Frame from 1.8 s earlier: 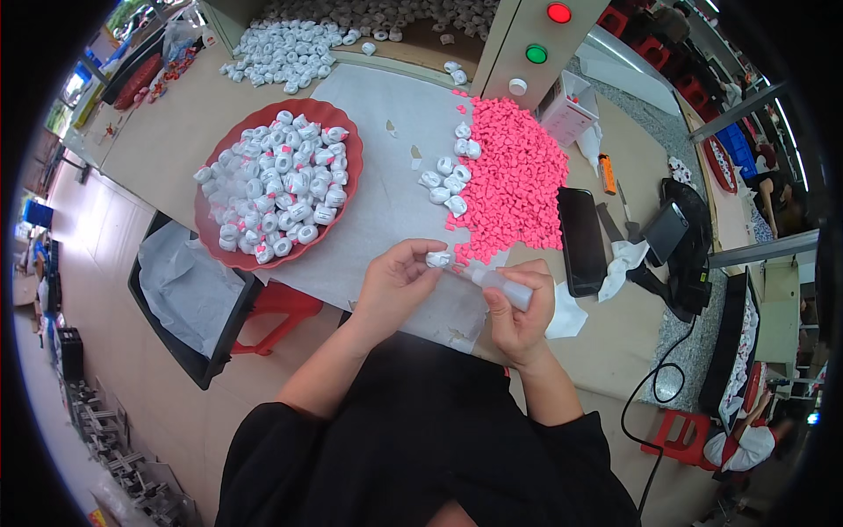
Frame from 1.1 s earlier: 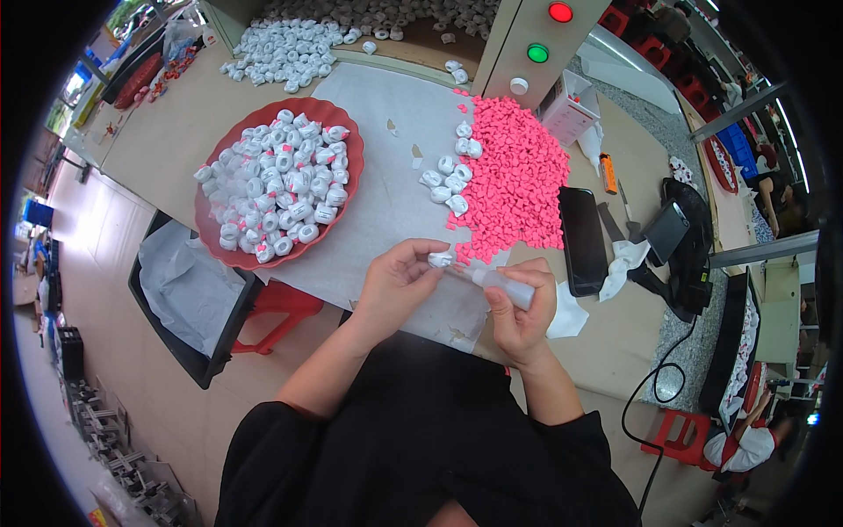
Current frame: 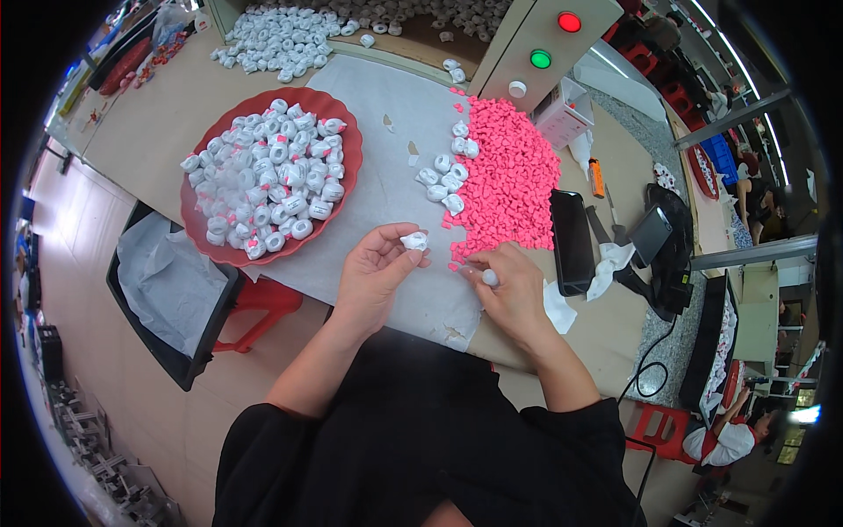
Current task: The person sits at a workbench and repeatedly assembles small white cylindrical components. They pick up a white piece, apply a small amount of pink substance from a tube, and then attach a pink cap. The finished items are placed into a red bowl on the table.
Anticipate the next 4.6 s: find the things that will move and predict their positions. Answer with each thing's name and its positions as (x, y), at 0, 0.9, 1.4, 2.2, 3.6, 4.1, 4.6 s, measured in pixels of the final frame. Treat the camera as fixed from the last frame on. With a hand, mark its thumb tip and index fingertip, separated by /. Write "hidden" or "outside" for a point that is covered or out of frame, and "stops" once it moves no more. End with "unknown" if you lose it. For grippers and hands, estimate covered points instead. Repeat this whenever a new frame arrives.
translucent glue bottle: (489, 277) (506, 274) (501, 272) (485, 288) (498, 269) (491, 294) (502, 275)
small white cylindrical piece: (415, 241) (447, 259) (451, 268) (443, 268) (452, 263) (448, 264) (355, 205)
left hand: (416, 253)/(416, 229) (448, 269)/(456, 247) (448, 279)/(458, 257) (444, 274)/(453, 258) (443, 254)/(454, 251) (447, 274)/(457, 253) (354, 217)/(354, 194)
right hand: (477, 274)/(477, 263) (470, 271)/(469, 260) (464, 275)/(467, 262) (459, 279)/(460, 270) (470, 262)/(460, 257) (464, 280)/(463, 264) (476, 272)/(482, 247)

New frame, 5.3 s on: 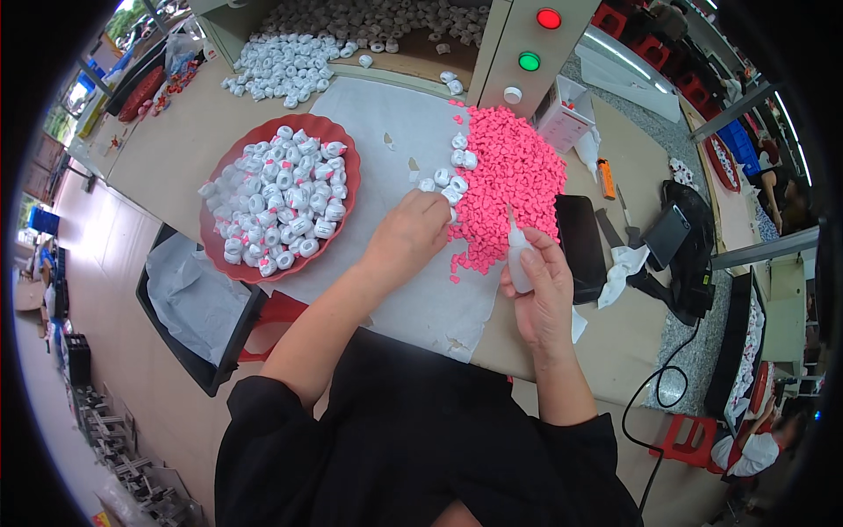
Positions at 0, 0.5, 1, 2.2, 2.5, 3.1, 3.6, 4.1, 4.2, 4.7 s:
translucent glue bottle: (520, 260) (531, 262) (512, 282) (505, 285) (505, 288) (507, 288) (507, 287) (505, 289) (530, 278) (523, 266)
small white cylindrical piece: (452, 215) (440, 260) (443, 264) (443, 266) (443, 266) (442, 265) (441, 264) (442, 264) (441, 263) (417, 248)
left hand: (439, 228)/(446, 215) (443, 270)/(439, 242) (444, 274)/(446, 250) (445, 276)/(448, 254) (445, 276)/(448, 255) (445, 274)/(445, 254) (443, 275)/(445, 252) (443, 277)/(447, 251) (442, 276)/(446, 250) (417, 257)/(415, 238)
right hand: (527, 253)/(525, 235) (530, 261)/(533, 245) (499, 288)/(516, 269) (488, 290)/(510, 271) (484, 293)/(509, 273) (486, 293)/(510, 273) (487, 292)/(510, 272) (491, 291)/(513, 272) (512, 282)/(531, 264) (508, 279)/(520, 253)

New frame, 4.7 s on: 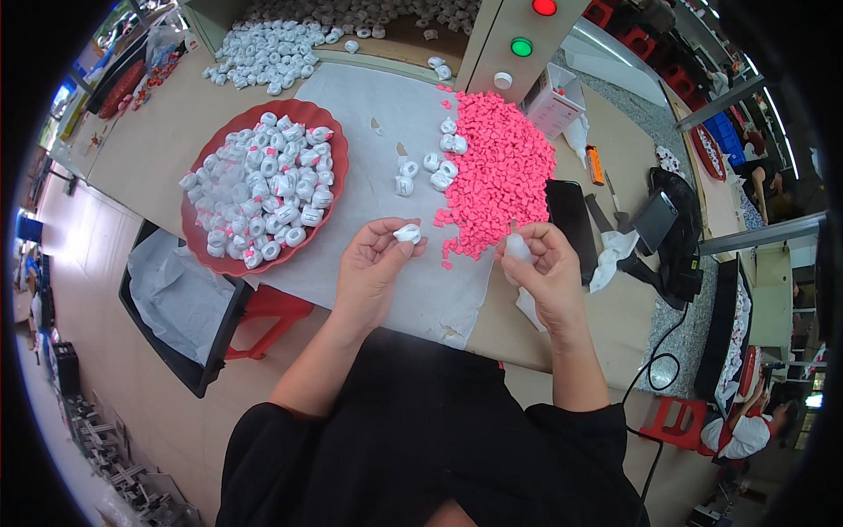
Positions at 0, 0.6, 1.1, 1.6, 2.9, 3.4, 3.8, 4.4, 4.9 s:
translucent glue bottle: (516, 252) (470, 260) (518, 267) (505, 274) (487, 286) (485, 285) (496, 270) (497, 274) (489, 293)
small white cylindrical piece: (408, 235) (406, 233) (439, 250) (453, 264) (443, 262) (444, 262) (448, 256) (448, 258) (446, 266)
tiny pink cap: hidden hidden (478, 254) (459, 269) (451, 265) (451, 265) (455, 256) (455, 261) (452, 270)
left hand: (408, 244)/(405, 224) (404, 243)/(401, 222) (440, 261)/(442, 239) (450, 274)/(458, 253) (441, 270)/(451, 253) (443, 269)/(453, 252) (447, 256)/(455, 245) (444, 263)/(454, 247) (445, 271)/(453, 254)
right hand: (502, 265)/(513, 238) (456, 257)/(460, 249) (482, 255)/(478, 248) (467, 273)/(467, 257) (460, 275)/(460, 265) (460, 274)/(460, 265) (464, 260)/(459, 252) (464, 265)/(459, 253) (462, 280)/(460, 264)

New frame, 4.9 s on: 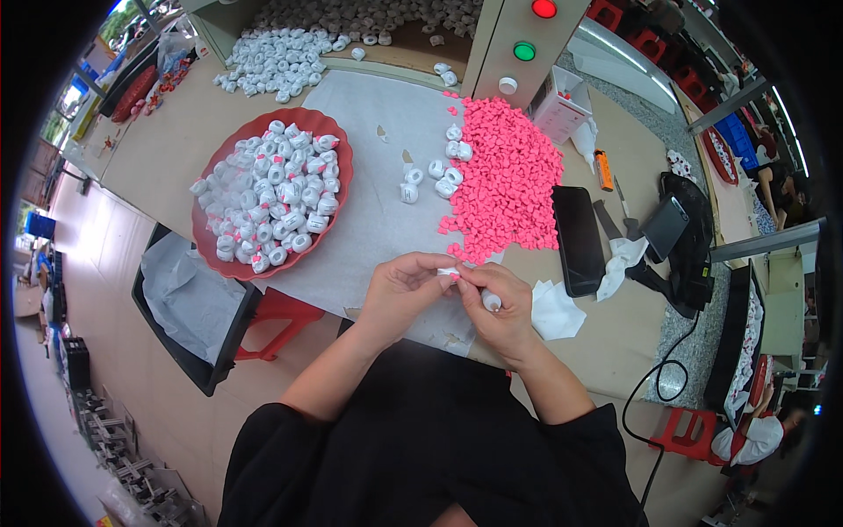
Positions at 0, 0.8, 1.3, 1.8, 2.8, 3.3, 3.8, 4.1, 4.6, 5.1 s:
translucent glue bottle: (491, 300) (483, 265) (521, 253) (518, 258) (506, 271) stops
small white cylindrical piece: (408, 192) (405, 194) (431, 243) (431, 261) stops
left hand: (447, 278)/(455, 261) (399, 207)/(387, 192) (430, 253)/(431, 227) (443, 274)/(444, 240) (441, 275)/(439, 251) stops
right hand: (464, 287)/(462, 271) (487, 260)/(487, 241) (527, 249)/(527, 230) (520, 256)/(525, 239) (501, 276)/(507, 260) (498, 278)/(505, 260) stops

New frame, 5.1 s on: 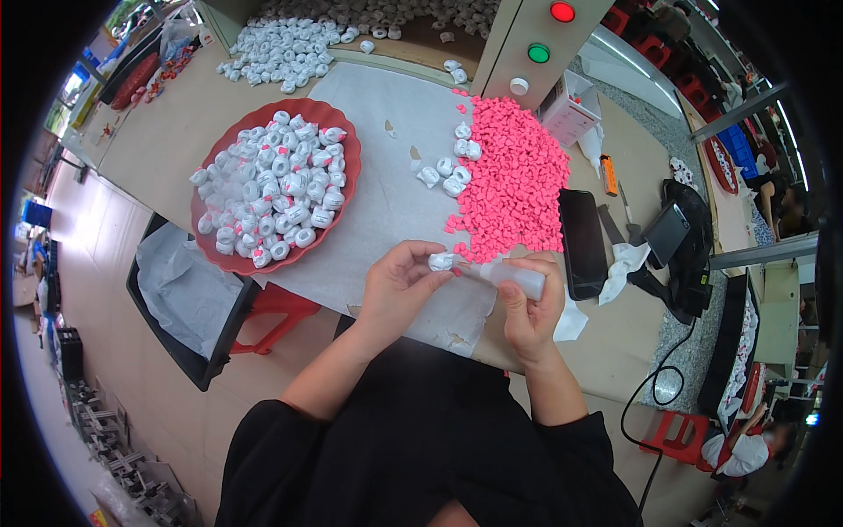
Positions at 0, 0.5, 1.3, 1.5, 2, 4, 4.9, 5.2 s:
translucent glue bottle: (514, 278) (508, 280) (541, 256) (538, 265) (525, 264) (508, 269) (493, 288) (491, 289)
small white cylindrical piece: (441, 262) (441, 263) (432, 245) (444, 237) (437, 242) (460, 270) (452, 264) (454, 264)
left hand: (447, 275)/(445, 251) (447, 276)/(446, 250) (442, 259)/(436, 236) (452, 251)/(445, 228) (445, 256)/(440, 232) (455, 280)/(466, 259) (450, 270)/(463, 253) (452, 269)/(465, 252)
right hand: (500, 282)/(515, 264) (495, 285)/(510, 265) (528, 268)/(540, 240) (520, 276)/(532, 252) (511, 266)/(508, 255) (470, 276)/(478, 265) (468, 279)/(470, 266) (466, 280)/(470, 266)

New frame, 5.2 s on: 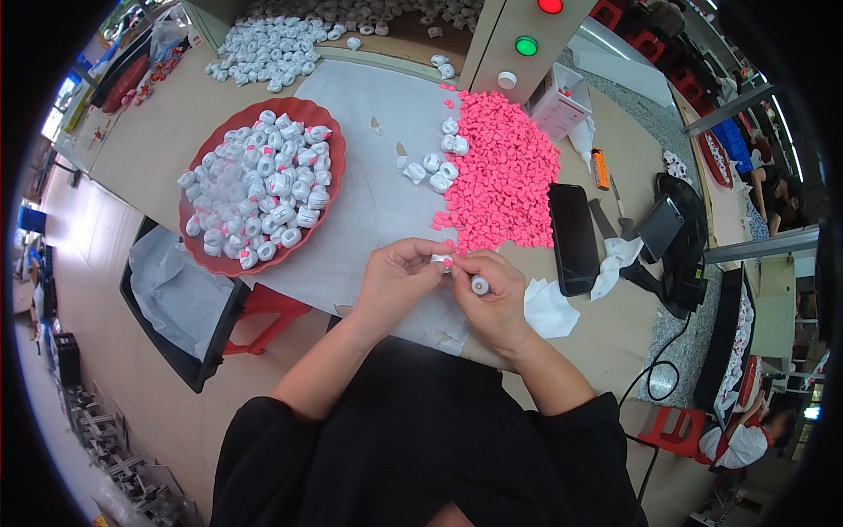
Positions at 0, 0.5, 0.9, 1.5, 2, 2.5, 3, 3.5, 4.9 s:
translucent glue bottle: (479, 286) (494, 267) (495, 265) (484, 298) (495, 256) (529, 242) (520, 257) (505, 271) (498, 276)
small white cylindrical piece: (415, 173) (415, 173) (415, 173) (415, 173) (415, 173) (408, 191) (430, 255) stops
left hand: (440, 266)/(453, 249) (439, 252)/(449, 242) (438, 253)/(449, 243) (441, 273)/(451, 253) (328, 196)/(325, 171) (413, 202)/(415, 188) (437, 268)/(440, 241) stops
right hand: (454, 277)/(457, 262) (459, 259)/(456, 251) (463, 259)/(455, 253) (457, 284)/(456, 267) (493, 249)/(488, 220) (527, 245)/(530, 220) (512, 258)/(522, 243) (493, 275)/(508, 257) (478, 281)/(502, 262)

